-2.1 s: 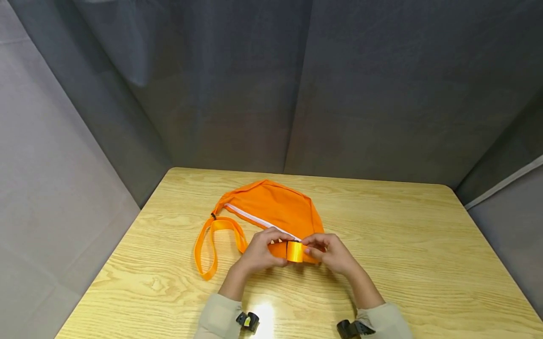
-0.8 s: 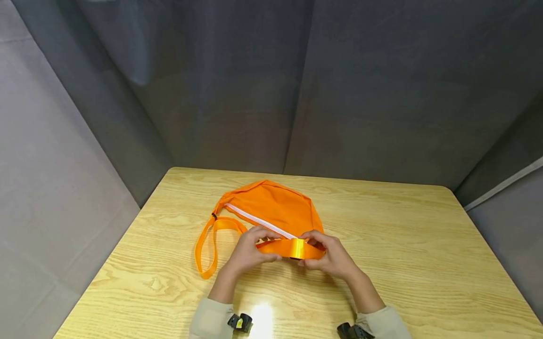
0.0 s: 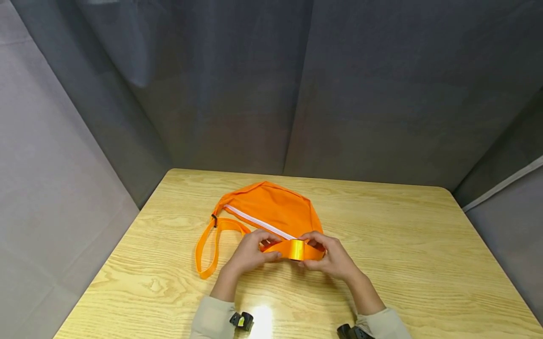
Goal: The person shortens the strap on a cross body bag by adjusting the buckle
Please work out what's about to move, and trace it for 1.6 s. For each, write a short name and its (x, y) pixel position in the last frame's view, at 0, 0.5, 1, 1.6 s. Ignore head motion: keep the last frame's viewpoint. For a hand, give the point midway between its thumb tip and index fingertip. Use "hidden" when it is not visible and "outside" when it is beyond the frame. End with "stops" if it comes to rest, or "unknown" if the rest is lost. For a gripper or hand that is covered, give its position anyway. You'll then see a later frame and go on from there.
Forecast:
left hand: (290, 246) (279, 246) (279, 249) (297, 243)

